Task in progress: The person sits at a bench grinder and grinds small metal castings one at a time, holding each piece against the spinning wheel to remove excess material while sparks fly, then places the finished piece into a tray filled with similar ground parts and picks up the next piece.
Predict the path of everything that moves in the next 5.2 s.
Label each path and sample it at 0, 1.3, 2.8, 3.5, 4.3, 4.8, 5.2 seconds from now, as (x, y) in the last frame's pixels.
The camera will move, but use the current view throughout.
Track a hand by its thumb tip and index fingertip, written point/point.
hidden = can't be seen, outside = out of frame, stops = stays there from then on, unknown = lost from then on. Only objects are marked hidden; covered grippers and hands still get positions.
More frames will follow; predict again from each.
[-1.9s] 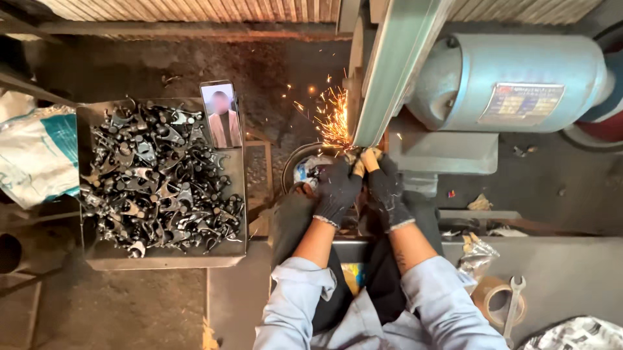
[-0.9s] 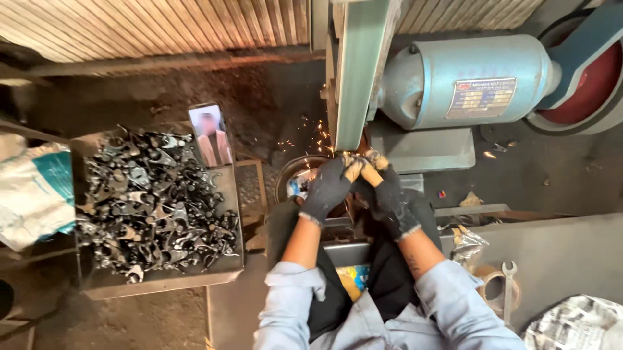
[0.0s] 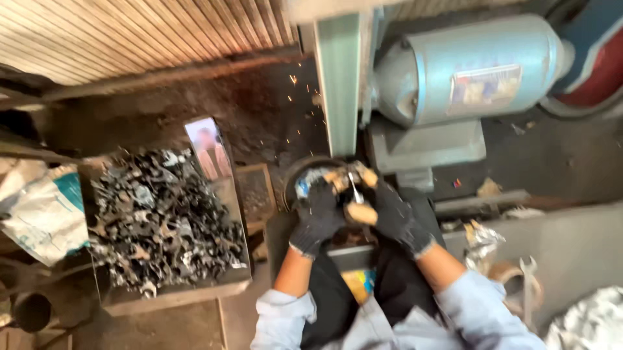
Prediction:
small forked metal casting: (353, 186) (347, 163) hidden hidden hidden hidden hidden
small forked metal casting: hidden hidden hidden (328, 191) (335, 159) (348, 154) (356, 175)
left hand: (353, 206)/(351, 183) (354, 189)/(351, 178) (217, 207)/(212, 200) (328, 210)/(318, 198) (338, 163)/(331, 156) (348, 158)/(350, 153) (354, 191)/(347, 187)
right hand: (348, 203)/(347, 177) (344, 172)/(336, 170) (327, 247)/(325, 229) (335, 202)/(330, 188) (340, 157)/(330, 162) (356, 159)/(355, 157) (358, 177)/(360, 164)

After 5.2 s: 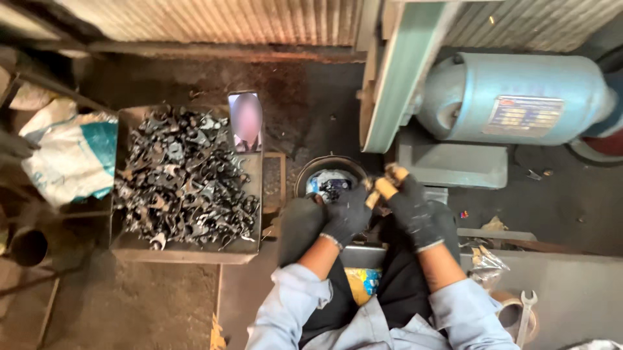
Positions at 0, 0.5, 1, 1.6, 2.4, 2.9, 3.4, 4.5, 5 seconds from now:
small forked metal casting: (378, 180) (368, 162) (372, 168) (385, 161) (371, 163) (375, 197) (371, 160) (389, 156) hidden
left hand: (372, 196)/(365, 191) (372, 170)/(369, 166) (372, 174)/(373, 170) (388, 169)/(386, 163) (369, 170)/(374, 167) (388, 219)/(384, 190) (368, 177)/(374, 173) (391, 168)/(395, 173) (251, 185)/(253, 181)
right hand: (382, 181)/(385, 170) (375, 162)/(376, 161) (375, 169)/(368, 175) (398, 168)/(391, 164) (364, 173)/(362, 163) (380, 221)/(375, 196) (362, 166)/(365, 166) (399, 153)/(389, 154) (352, 212)/(353, 196)

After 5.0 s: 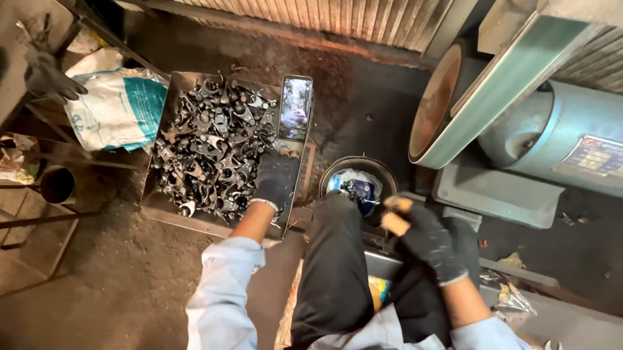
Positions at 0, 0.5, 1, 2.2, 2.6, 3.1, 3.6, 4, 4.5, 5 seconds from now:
small forked metal casting: hidden (395, 195) (411, 172) (422, 190) (412, 171) (416, 178) (421, 172) (410, 191) (417, 178) (414, 206)
left hand: (285, 171)/(286, 167) (396, 226)/(389, 204) (408, 184)/(398, 182) (415, 204)/(412, 191) (413, 181)/(412, 176) (418, 183)/(417, 173) (416, 173)/(418, 173) (406, 209)/(404, 194) (413, 175)/(425, 169) (428, 231)/(430, 201)
right hand: (387, 221)/(389, 204) (408, 207)/(398, 194) (422, 176)/(402, 176) (425, 194)/(431, 184) (419, 177)/(422, 177) (426, 185)/(418, 183) (427, 175)/(419, 178) (412, 203)/(410, 197) (417, 188)/(416, 168) (419, 218)/(418, 198)

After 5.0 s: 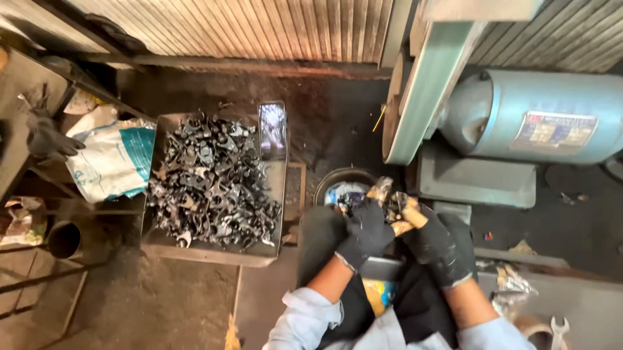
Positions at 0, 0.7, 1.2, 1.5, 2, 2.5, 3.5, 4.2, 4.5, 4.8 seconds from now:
small forked metal casting: (393, 205) (391, 177) (397, 174) (396, 179) (405, 182) hidden hidden hidden hidden hidden
small forked metal casting: hidden hidden hidden hidden hidden (361, 203) (401, 173) (400, 182) (391, 175) (394, 171)
left hand: (411, 227)/(407, 198) (390, 179)/(399, 186) (398, 196)/(400, 184) (399, 189)/(405, 186) (335, 185)/(338, 176) (356, 217)/(350, 210) (402, 179)/(403, 176) (395, 195)/(394, 190) (395, 183)/(392, 180) (393, 181)/(383, 176)
right hand: (399, 215)/(397, 197) (389, 185)/(383, 182) (394, 179)/(388, 178) (404, 178)/(394, 182) (422, 184)/(420, 175) (370, 212)/(365, 202) (409, 177)/(408, 174) (403, 184)/(403, 176) (399, 178)/(398, 180) (403, 169)/(391, 166)

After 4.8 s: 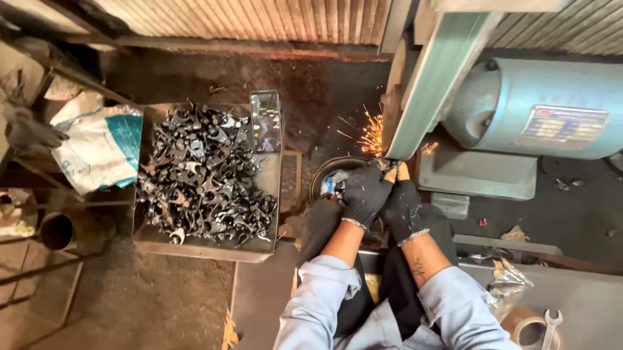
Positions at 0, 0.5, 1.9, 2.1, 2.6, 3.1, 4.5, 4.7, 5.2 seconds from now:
small forked metal casting: (391, 162) (385, 159) (405, 187) (400, 205) (394, 166) (389, 181) hidden hidden hidden
small forked metal casting: hidden hidden hidden hidden hidden hidden (294, 192) (367, 204) (391, 166)
left hand: (390, 172)/(379, 167) (385, 166)/(384, 163) (394, 208)/(398, 181) (414, 225)/(408, 194) (396, 177)/(396, 166) (402, 204)/(403, 180) (293, 203)/(281, 193) (365, 217)/(352, 197) (389, 176)/(383, 183)
right hand: (400, 160)/(388, 157) (393, 162)/(387, 163) (393, 203)/(389, 191) (400, 224)/(401, 204) (384, 179)/(383, 164) (398, 181)/(391, 174) (349, 221)/(345, 205) (383, 204)/(379, 192) (404, 168)/(384, 173)

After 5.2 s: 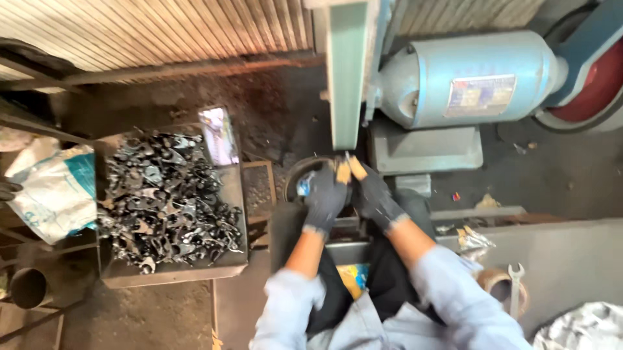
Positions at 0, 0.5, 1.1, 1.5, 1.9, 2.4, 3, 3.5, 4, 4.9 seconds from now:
small forked metal casting: (346, 158) (358, 157) (360, 173) (342, 158) (345, 158) (338, 155) (351, 188) (347, 161) (353, 194) (347, 171)
left hand: (346, 168)/(343, 176) (353, 164)/(353, 159) (361, 187)/(354, 172) (347, 166)/(344, 163) (340, 168)/(331, 167) (337, 160)/(339, 159) (354, 207)/(346, 189) (343, 164)/(354, 164) (364, 206)/(356, 177) (358, 195)/(354, 171)
right hand: (357, 158)/(339, 166) (368, 162)/(362, 170) (364, 179)/(368, 164) (349, 157)/(350, 160) (352, 156)/(336, 159) (347, 158)/(345, 162) (349, 196)/(345, 190) (338, 174)/(340, 160) (357, 215)/(348, 195) (347, 180)/(339, 177)

